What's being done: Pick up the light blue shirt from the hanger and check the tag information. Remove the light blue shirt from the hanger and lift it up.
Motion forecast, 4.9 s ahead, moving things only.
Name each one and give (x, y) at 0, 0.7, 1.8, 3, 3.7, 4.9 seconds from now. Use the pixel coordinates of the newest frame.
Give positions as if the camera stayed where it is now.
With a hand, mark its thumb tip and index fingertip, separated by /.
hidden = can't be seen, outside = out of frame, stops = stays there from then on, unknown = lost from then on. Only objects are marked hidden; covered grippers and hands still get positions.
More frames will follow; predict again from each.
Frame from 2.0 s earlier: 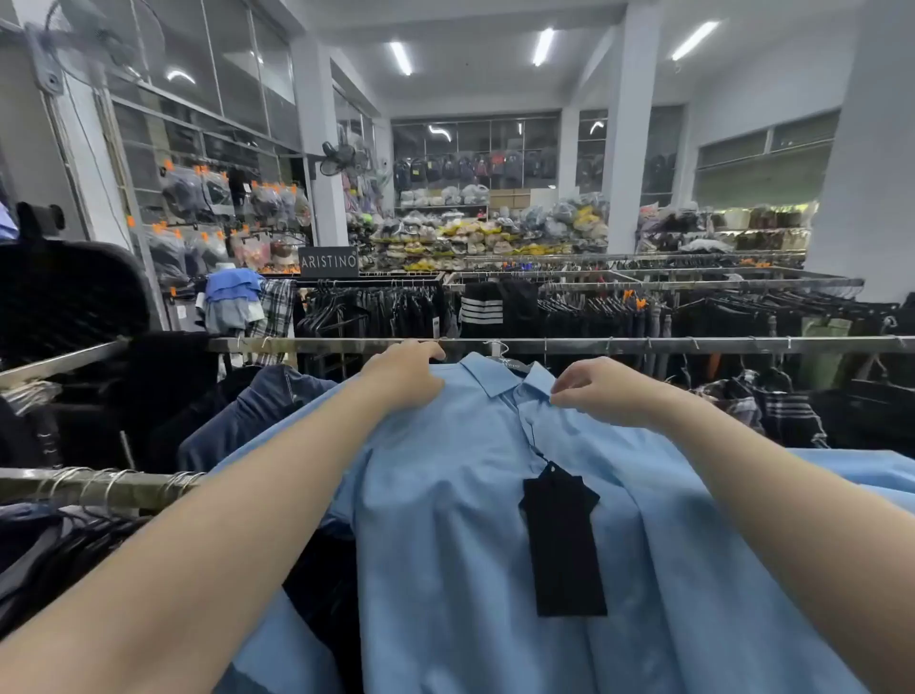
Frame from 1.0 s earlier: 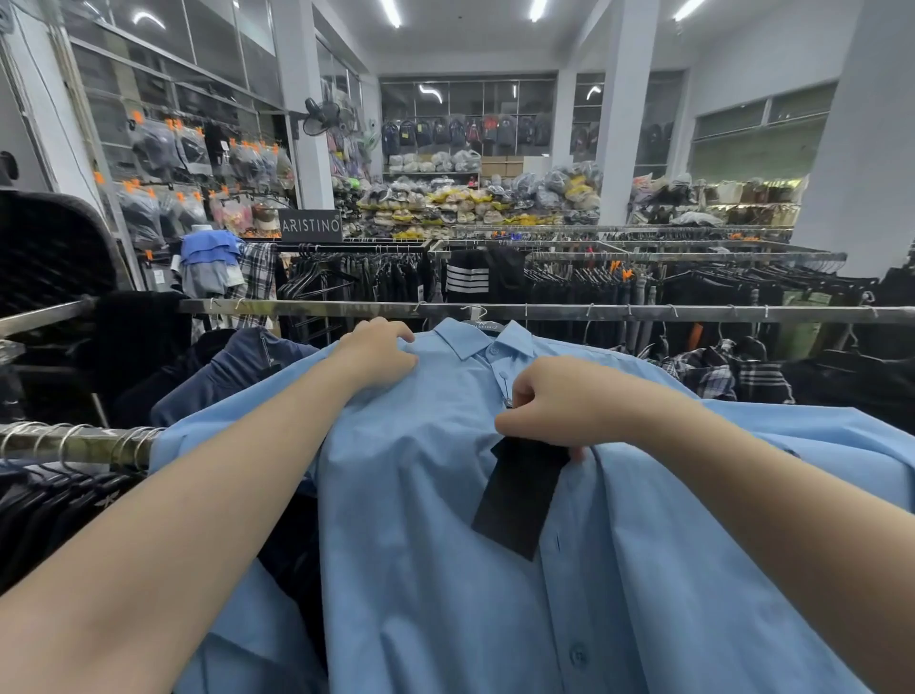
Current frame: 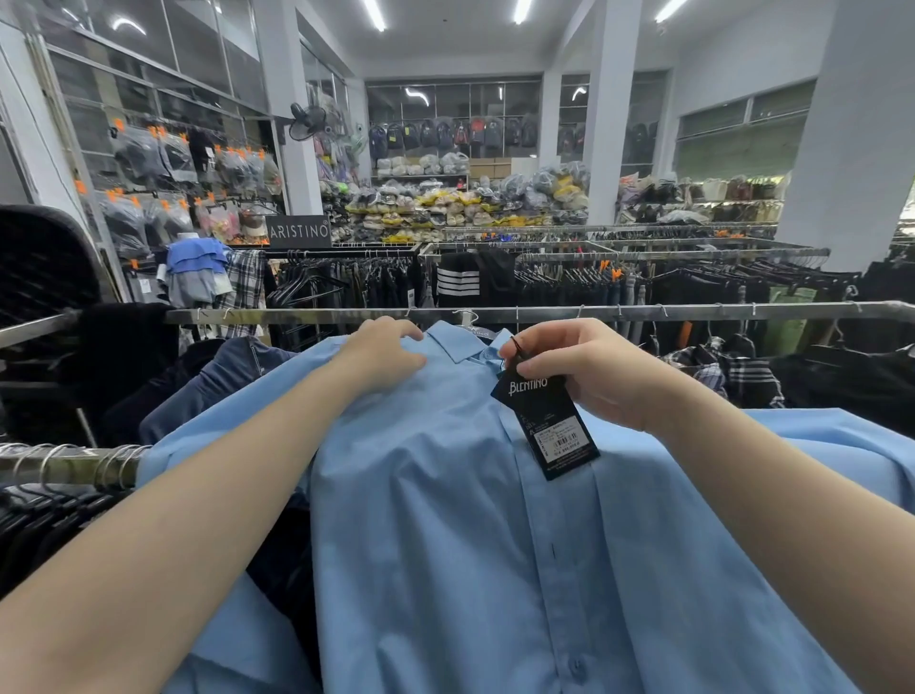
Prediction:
light blue shirt on a black hanger: (522, 537) (525, 529) (525, 529) (525, 529) (514, 499) (489, 380)
black hang tags: (548, 418) (538, 402) (501, 468) (491, 520) stops
left hand: (421, 354)/(422, 337) (513, 379)/(505, 382) (475, 426)/(478, 435) (441, 331)/(444, 337) (416, 359)/(400, 331) (329, 201)/(330, 201)
right hand: (522, 379)/(502, 364) (509, 350)/(504, 341) (524, 453)/(525, 443) (555, 349)/(545, 353) (563, 372)/(556, 367) (580, 213)/(565, 197)

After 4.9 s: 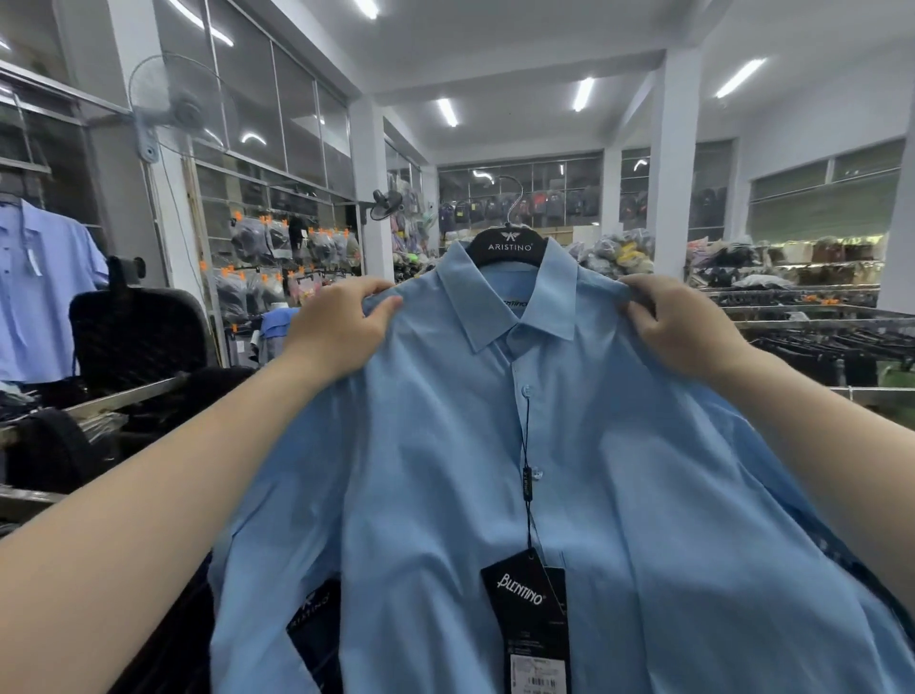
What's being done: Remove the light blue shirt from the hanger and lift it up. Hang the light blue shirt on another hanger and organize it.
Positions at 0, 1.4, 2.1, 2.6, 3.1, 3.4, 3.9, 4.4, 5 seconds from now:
right hand: (629, 303)/(613, 288) outside unknown

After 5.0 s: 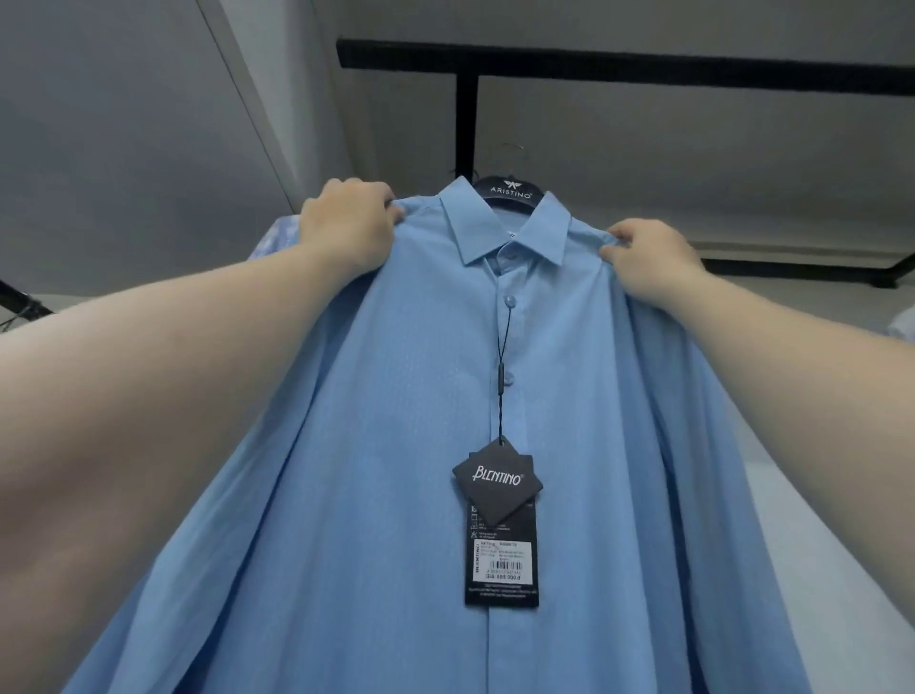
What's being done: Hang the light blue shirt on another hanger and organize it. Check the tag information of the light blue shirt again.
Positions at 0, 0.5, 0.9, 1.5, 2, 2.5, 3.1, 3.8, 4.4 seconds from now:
light blue shirt on a black hanger: (486, 458) (463, 428) (438, 456) (432, 494) (391, 600) stops
black hang tags: (500, 527) (484, 455) (443, 481) (460, 459) (410, 471) (432, 470) (453, 474) (441, 472) (436, 483)
left hand: (393, 201)/(387, 211) (378, 184)/(373, 198) (347, 185)/(347, 195) (337, 189)/(325, 182) (400, 265)/(399, 258) (414, 429)/(396, 419) (431, 490)/(422, 471) (402, 519)/(413, 483) (406, 549)/(407, 523)
right hand: (603, 246)/(600, 246) (575, 216)/(573, 211) (558, 227)/(551, 223) (586, 238)/(579, 224) (513, 317)/(493, 289) (440, 524)/(474, 492) (481, 591)/(445, 581) (464, 553)/(436, 554) (466, 572)/(442, 589)

